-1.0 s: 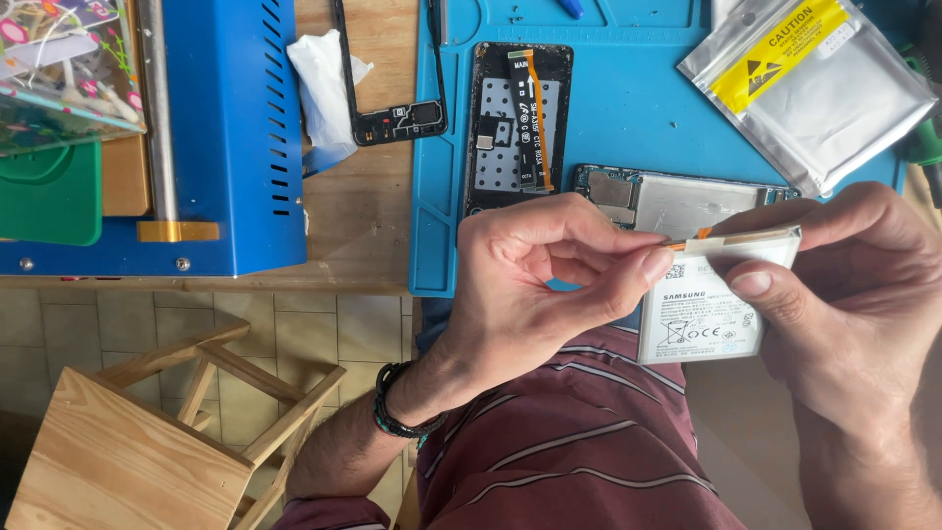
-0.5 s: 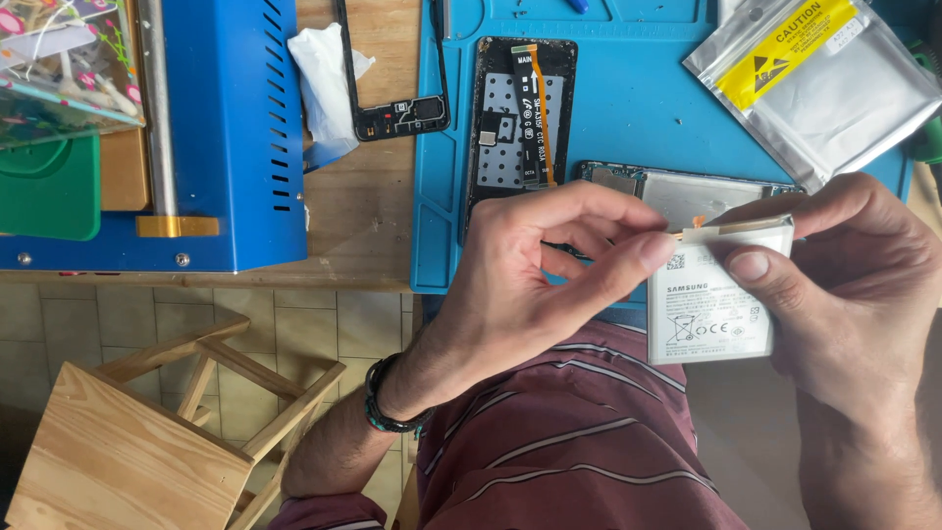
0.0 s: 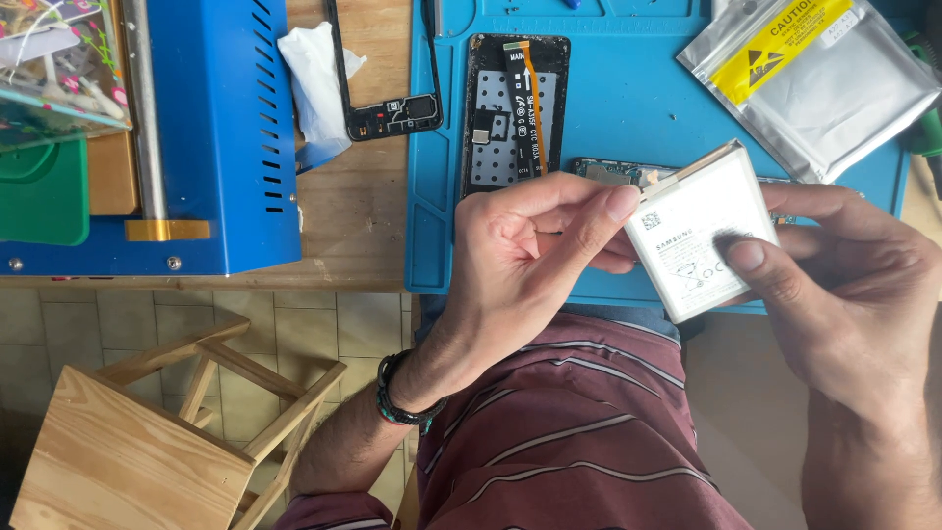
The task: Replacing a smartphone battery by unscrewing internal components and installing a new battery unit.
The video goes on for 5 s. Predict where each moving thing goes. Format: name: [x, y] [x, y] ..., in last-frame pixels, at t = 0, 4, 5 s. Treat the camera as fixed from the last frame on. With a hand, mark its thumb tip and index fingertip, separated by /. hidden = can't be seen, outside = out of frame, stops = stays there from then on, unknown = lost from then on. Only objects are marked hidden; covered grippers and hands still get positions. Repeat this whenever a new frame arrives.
white Samsung battery: [704, 233] hidden [651, 238]
left hand: [625, 206]/[642, 205] [592, 230]/[596, 215] [670, 211]/[678, 176]

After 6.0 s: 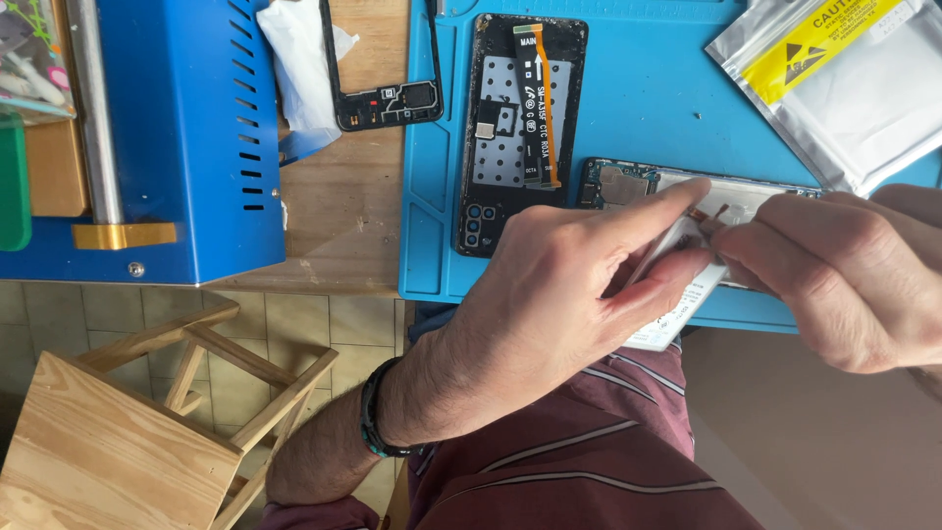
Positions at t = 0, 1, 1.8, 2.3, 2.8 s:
white Samsung battery: [673, 283] [662, 270] [652, 281] [665, 277] [707, 247]
left hand: [696, 264]/[704, 189] [675, 230]/[686, 214] [662, 225]/[664, 239] [680, 240]/[696, 184] [691, 238]/[655, 229]
right hand: [735, 257]/[729, 218] [744, 246]/[710, 193] [847, 245]/[729, 217] [821, 255]/[755, 212] [720, 347]/[828, 204]

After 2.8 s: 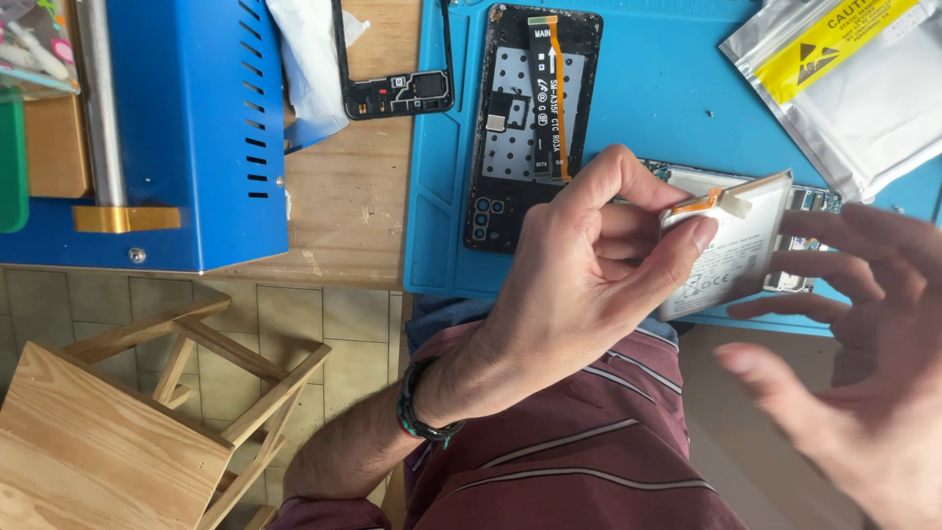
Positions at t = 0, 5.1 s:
left hand: [706, 238]/[668, 228] [653, 269]/[652, 213]

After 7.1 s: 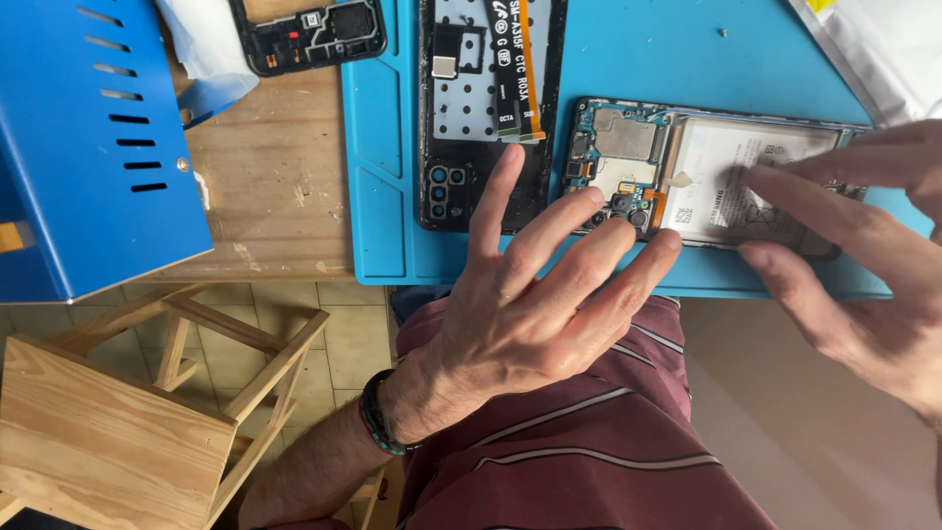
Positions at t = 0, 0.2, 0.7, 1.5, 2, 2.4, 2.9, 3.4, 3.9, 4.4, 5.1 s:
left hand: [657, 252]/[671, 238] [652, 258]/[664, 234] [642, 251]/[652, 220] [636, 255]/[653, 218] [623, 265]/[616, 272] [630, 249]/[635, 227] [675, 289]/[659, 214] [669, 312]/[674, 231] [656, 291]/[668, 232] [634, 281]/[666, 234] [688, 289]/[643, 196]
right hand: [760, 236]/[756, 177] [693, 240]/[684, 158] [695, 242]/[668, 175] [734, 231]/[655, 199] [724, 291]/[654, 207] [730, 246]/[705, 171] [734, 228]/[662, 167] [868, 180]/[799, 151] [742, 206]/[686, 179] [703, 207]/[684, 179] [671, 254]/[662, 203]

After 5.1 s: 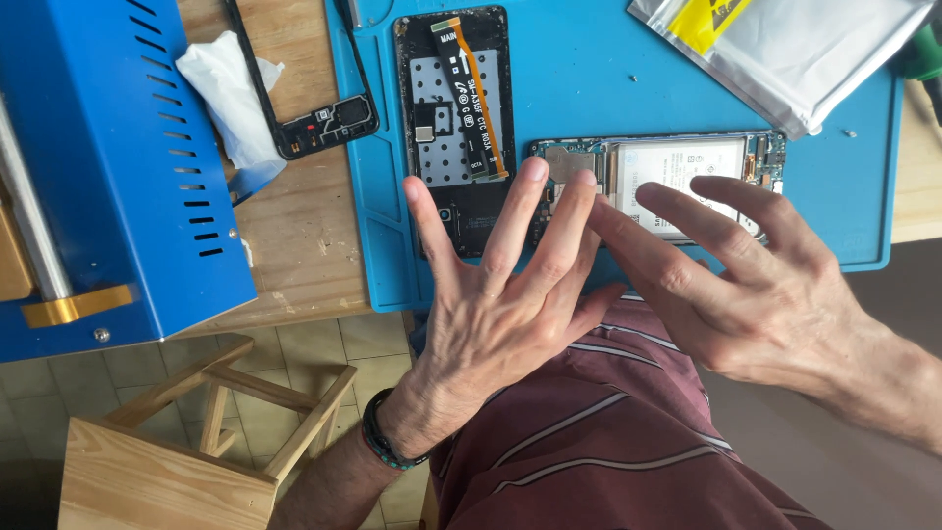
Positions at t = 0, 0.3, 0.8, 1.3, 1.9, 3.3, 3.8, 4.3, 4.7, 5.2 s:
black and orange flex cable: [471, 99] [471, 99] [471, 99] [471, 99] [484, 108] [704, 177] [668, 168] [692, 183] [690, 182] [678, 171]
left hand: [639, 281]/[589, 212] [635, 284]/[605, 205] [426, 233]/[436, 201] [375, 212]/[370, 181] [374, 212]/[355, 170] [563, 210]/[540, 187] [584, 176]/[576, 162] [571, 181]/[581, 151] [566, 176]/[578, 154] [568, 188]/[574, 155]
right hand: [620, 255]/[600, 214] [632, 266]/[621, 244] [793, 142]/[796, 71] [474, 115]/[422, 21] [474, 138]/[444, 18] [685, 206]/[676, 182] [693, 210]/[675, 173] [747, 250]/[708, 215] [731, 242]/[715, 206] [718, 229]/[690, 202]

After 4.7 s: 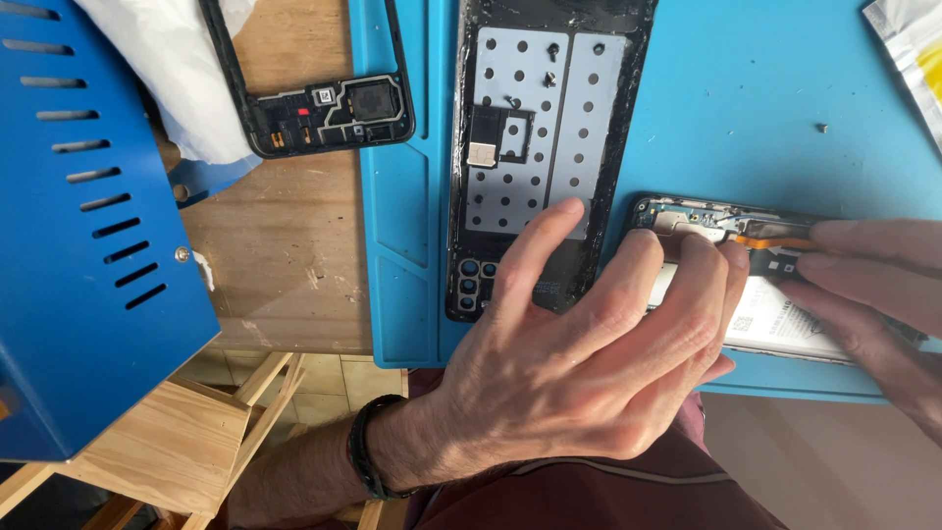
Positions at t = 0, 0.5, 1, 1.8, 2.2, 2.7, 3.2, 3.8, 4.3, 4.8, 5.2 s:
black and orange flex cable: [824, 265] [826, 261] [827, 262] [822, 265] [828, 270] [837, 272] [832, 275] [853, 288] [851, 284] [875, 258] [875, 258]
left hand: [716, 317]/[725, 255] [719, 344]/[715, 251] [731, 356]/[701, 269] [716, 365]/[708, 261] [739, 353]/[731, 280] [707, 360]/[692, 273] [682, 353]/[709, 276] [693, 429]/[725, 278] [666, 386]/[741, 258] [881, 421]/[939, 307] outside
right hand: [821, 316]/[817, 268] [828, 319]/[803, 275] [815, 314]/[804, 262] [803, 300]/[801, 258] [791, 284]/[800, 260] [788, 286]/[796, 261] [797, 289]/[793, 261] [800, 279]/[792, 262] [829, 303]/[849, 254] unknown

